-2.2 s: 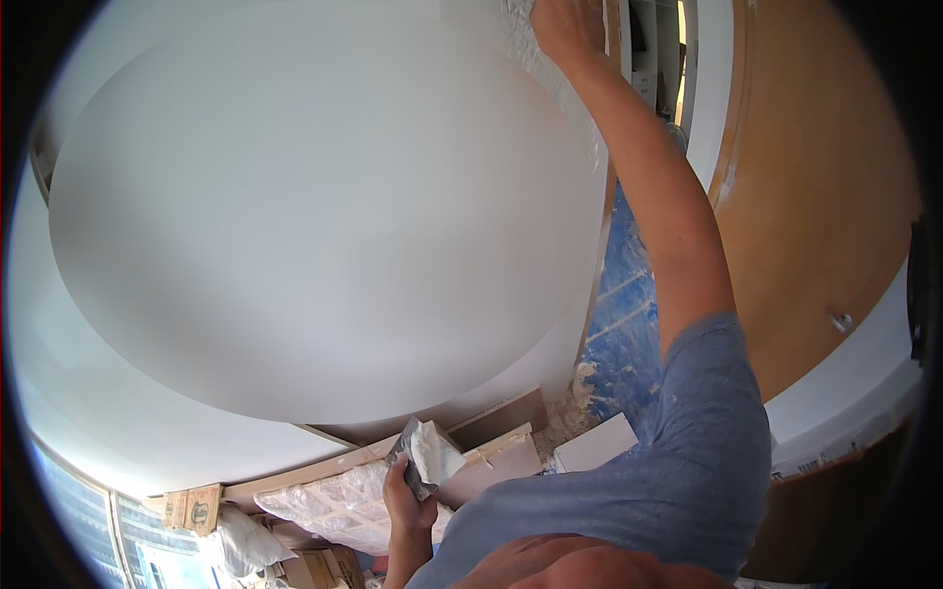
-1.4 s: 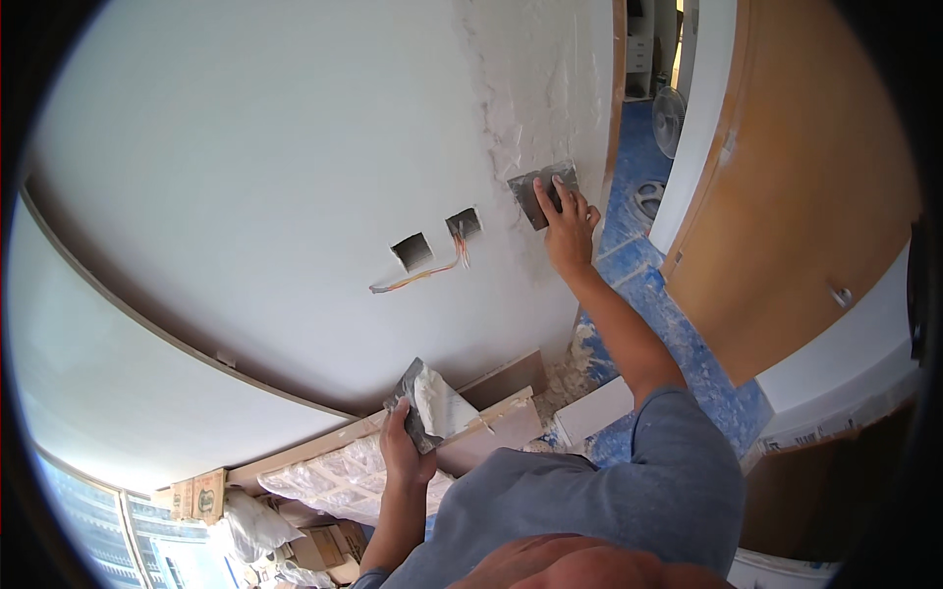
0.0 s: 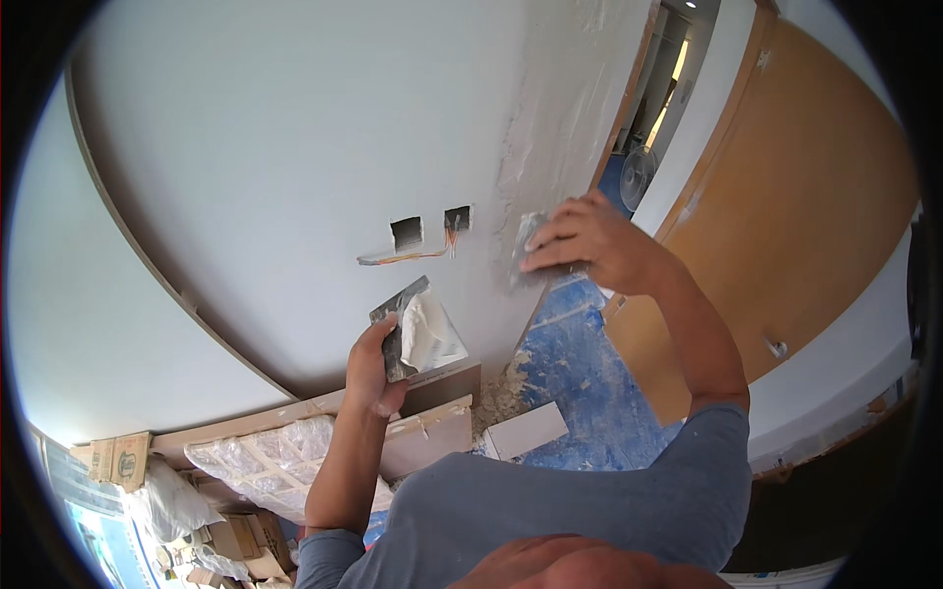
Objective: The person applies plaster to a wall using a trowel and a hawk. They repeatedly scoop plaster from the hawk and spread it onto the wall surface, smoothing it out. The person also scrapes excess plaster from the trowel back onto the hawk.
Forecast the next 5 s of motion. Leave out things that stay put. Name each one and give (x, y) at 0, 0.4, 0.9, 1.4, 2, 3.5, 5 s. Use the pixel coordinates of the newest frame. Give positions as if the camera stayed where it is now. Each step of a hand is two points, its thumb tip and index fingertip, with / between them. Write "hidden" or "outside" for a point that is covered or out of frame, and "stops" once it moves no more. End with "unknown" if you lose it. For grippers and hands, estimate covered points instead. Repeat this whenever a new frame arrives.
metal hawk plate with plaster: (417, 330) (410, 356) (409, 359) (403, 369) (411, 368) (457, 351) (447, 333)
flat steel plastering trowel: (548, 250) (586, 0) (552, 71) (527, 197) (587, 61) (527, 324) (541, 280)
left hand: (392, 316)/(413, 312) (384, 344)/(402, 337) (385, 349)/(400, 343) (380, 358)/(394, 354) (385, 360)/(401, 352) (432, 345)/(446, 342) (421, 320)/(439, 315)
right hand: (579, 250)/(531, 258) (606, 10)/outside (566, 95)/(542, 55) (527, 217)/(515, 185) (592, 93)/(586, 49) (528, 338)/(527, 310) (559, 299)/(535, 275)

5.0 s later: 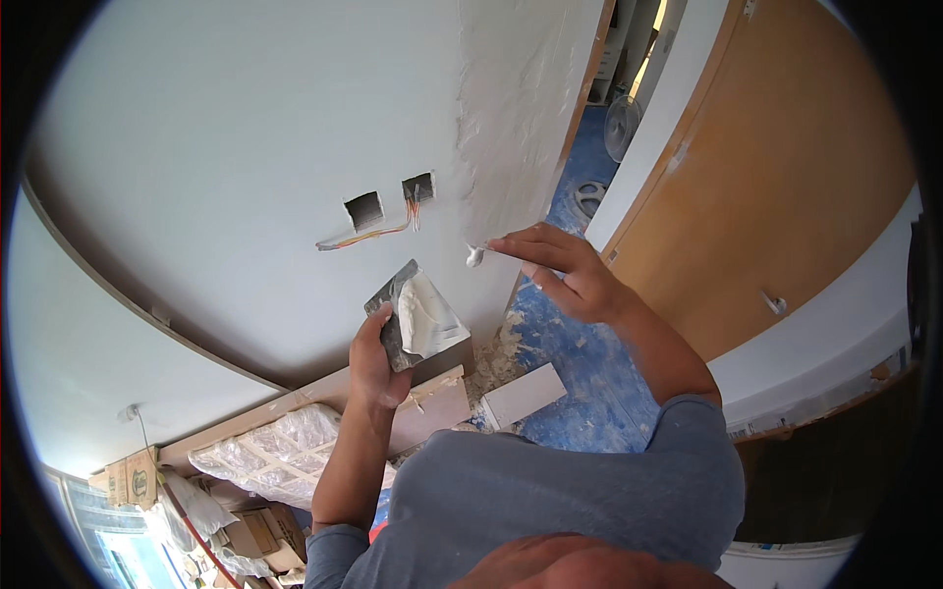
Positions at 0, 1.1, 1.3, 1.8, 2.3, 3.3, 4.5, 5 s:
metal hawk plate with plaster: (415, 317) (349, 256) (346, 284) (358, 370) (347, 377) (360, 381) (426, 337) (422, 323)
flat steel plastering trowel: (508, 253) (526, 218) (592, 72) (567, 29) (542, 90) (567, 60) (536, 261) (503, 334)
left hand: (386, 306)/(405, 297) (309, 257)/(321, 239) (305, 283)/(314, 268) (325, 369)/(332, 360) (319, 374)/(323, 367) (333, 378)/(335, 370) (398, 329)/(412, 319) (393, 321)/(411, 303)
right hand: (531, 273)/(500, 249) (554, 215)/(511, 209) (614, 99)/(595, 63) (594, 55)/(586, 25) (560, 115)/(561, 80) (597, 62)/(594, 29) (531, 274)/(527, 265) (513, 353)/(498, 326)

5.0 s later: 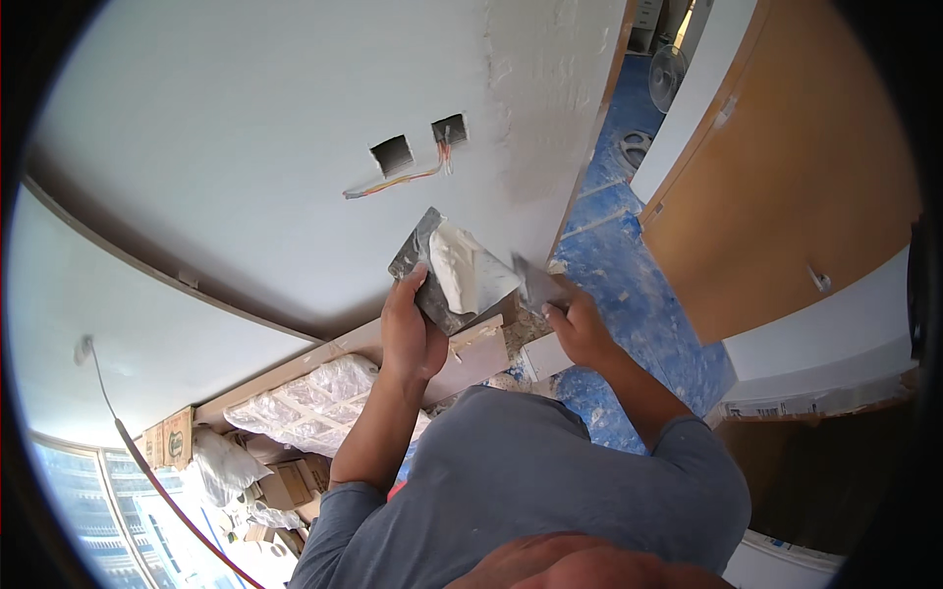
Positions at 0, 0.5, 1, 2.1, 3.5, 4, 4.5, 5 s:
metal hawk plate with plaster: (451, 271) (451, 330) (453, 311) (434, 226) (425, 271) (428, 275) (424, 278) (430, 282)
flat steel plastering trowel: (538, 284) (502, 324) (559, 225) (552, 225) outside outside outside (552, 67)
left hand: (419, 270)/(439, 251) (448, 359)/(447, 336) (430, 321)/(437, 291) (401, 224)/(407, 205) (395, 266)/(402, 253) (396, 270)/(402, 257) (393, 271)/(400, 258) (401, 274)/(409, 263)
right hand: (548, 304)/(534, 275) (524, 316)/(496, 303) (576, 259)/(568, 232) (584, 231)/(538, 235) outside outside outside (562, 94)/(549, 54)

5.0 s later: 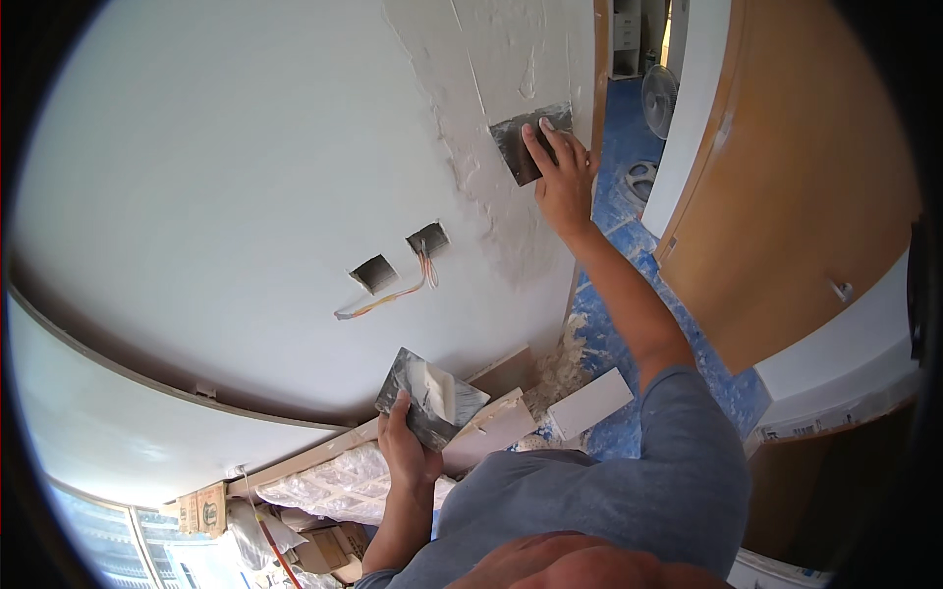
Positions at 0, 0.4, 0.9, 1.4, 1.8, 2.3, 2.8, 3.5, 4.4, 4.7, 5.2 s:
metal hawk plate with plaster: (430, 398) (437, 402) (469, 383) (450, 423) (438, 428) (456, 398) (498, 359) (485, 359) (403, 366) (389, 406) (396, 404)
flat steel plastering trowel: (532, 141) (537, 219) (523, 77) (464, 9) (513, 210) (522, 291) (538, 364) (571, 352) (547, 155) (540, 91) (537, 107)
left hand: (399, 394)/(408, 378) (410, 396)/(418, 382) (443, 378)/(453, 364) (424, 420)/(433, 404) (414, 425)/(426, 409) (431, 395)/(443, 381) (475, 351)/(494, 342) (465, 341)/(479, 333) (367, 358)/(369, 339) (364, 404)/(363, 384) (371, 403)/(371, 385)
right hand: (549, 169)/(525, 129) (550, 240)/(531, 209) (560, 113)/(520, 66) (508, 33)/outside (533, 232)/(505, 201) (536, 303)/(521, 280) (547, 378)/(527, 349) (593, 367)/(556, 366) (587, 183)/(562, 146) (571, 116)/(551, 75) (566, 134)/(549, 92)

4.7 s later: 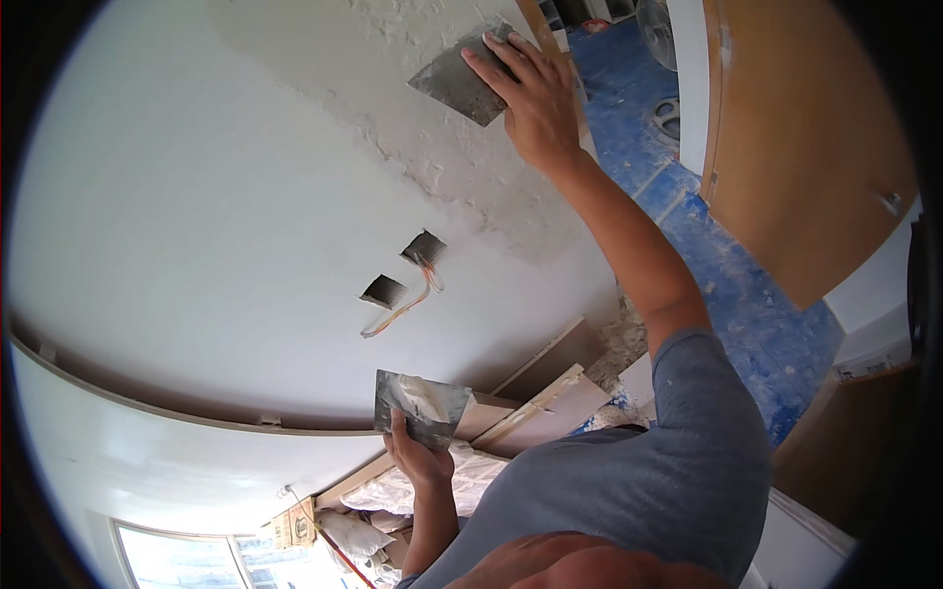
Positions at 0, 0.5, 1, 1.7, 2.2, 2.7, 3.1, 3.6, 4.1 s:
metal hawk plate with plaster: (420, 409) (427, 407) (428, 409) (429, 421) (444, 423) (480, 404) (465, 399) (424, 396) (397, 393)
flat steel plastering trowel: (469, 77) (481, 90) (512, 130) (553, 215) (589, 257) (541, 343) (564, 354) (486, 376) (512, 97)
left hand: (394, 412)/(395, 393) (401, 410)/(404, 393) (401, 408)/(403, 394) (406, 417)/(406, 405) (422, 417)/(423, 406) (456, 399)/(471, 386) (438, 392)/(454, 373) (404, 390)/(414, 365) (363, 401)/(367, 379)
right hand: (515, 86)/(469, 57) (525, 105)/(484, 72) (549, 150)/(511, 116) (574, 232)/(554, 203) (597, 270)/(593, 244) (555, 362)/(542, 343) (587, 370)/(556, 345) (526, 400)/(475, 418) (559, 112)/(492, 101)

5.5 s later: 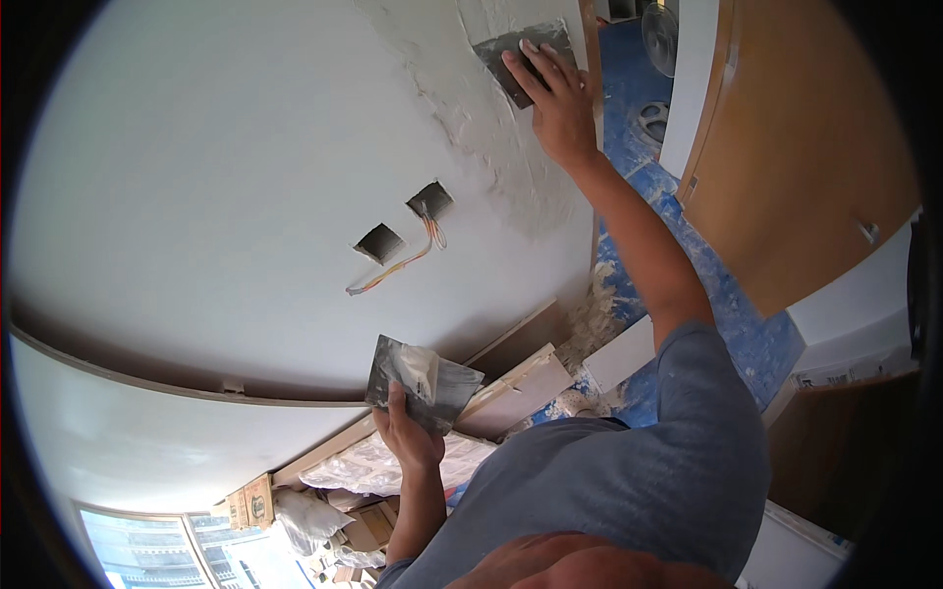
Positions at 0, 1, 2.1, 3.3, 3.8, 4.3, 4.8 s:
metal hawk plate with plaster: (421, 384) (467, 371) (409, 439) (424, 427) (447, 387) (524, 446) (576, 525)
flat steel plastering trowel: (526, 63) (542, 293) outside (500, 143) (480, 348) (580, 334) (650, 434)
left hand: (390, 384)/(391, 366) (445, 364)/(459, 353) (390, 435)/(399, 421) (401, 422)/(414, 405) (421, 389)/(434, 370) (499, 446)/(514, 423) (565, 547)/(557, 524)
right hand: (543, 90)/(508, 57) (551, 309)/(551, 283) (545, 19)/outside (496, 181)/(514, 141) (504, 361)/(470, 330) (584, 325)/(567, 334) (661, 428)/(644, 428)

